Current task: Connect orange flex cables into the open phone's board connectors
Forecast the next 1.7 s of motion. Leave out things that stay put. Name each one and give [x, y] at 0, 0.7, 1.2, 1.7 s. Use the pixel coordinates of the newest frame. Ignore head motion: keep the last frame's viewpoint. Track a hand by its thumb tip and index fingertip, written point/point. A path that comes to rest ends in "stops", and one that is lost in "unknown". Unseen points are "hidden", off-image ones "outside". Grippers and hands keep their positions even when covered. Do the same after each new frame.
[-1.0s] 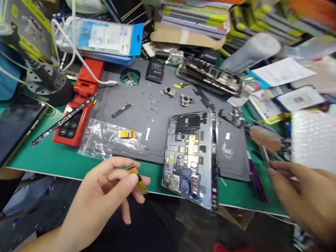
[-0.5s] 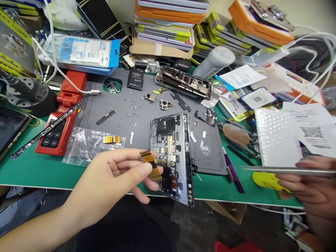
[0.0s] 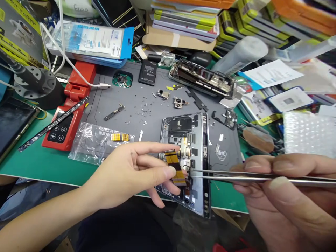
metal tweezers: [262, 178] hidden hidden [247, 174]
left hand: [184, 171]/[183, 151] [188, 176]/[185, 157] stops

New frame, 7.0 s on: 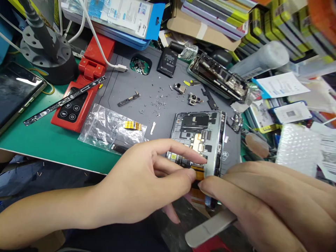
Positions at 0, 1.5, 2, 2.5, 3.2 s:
orange flex cable with black band: [197, 174] [197, 174] [189, 157] hidden hidden
metal tweezers: hidden hidden hidden [226, 169] [209, 163]
left hand: [199, 175]/[202, 170] [194, 174]/[204, 163] [176, 163]/[206, 144] [163, 181]/[200, 189] unknown

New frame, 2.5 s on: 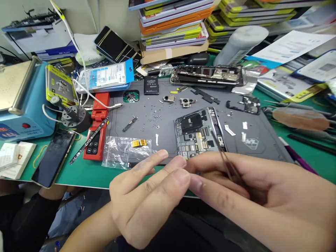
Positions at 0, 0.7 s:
metal tweezers: [227, 162] [211, 161]
left hand: [174, 185]/[188, 182] [163, 180]/[182, 172]
right hand: [181, 175]/[184, 172] [173, 169]/[180, 187]

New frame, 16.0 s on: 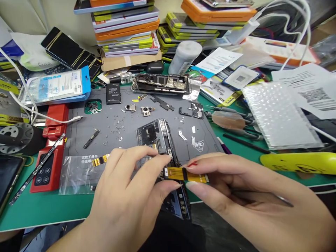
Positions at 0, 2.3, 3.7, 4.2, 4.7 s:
orange flex cable with black band: [186, 174] hidden hidden hidden [184, 158]
metal tweezers: [257, 197] hidden hidden hidden [242, 166]
shiny orange flex cable: [101, 160] [99, 167] [100, 164] [100, 163] [98, 158]
left hand: [169, 172]/[166, 159] [92, 173]/[90, 162] [94, 159]/[98, 162] [92, 158]/[99, 159] [87, 155]/[90, 153]

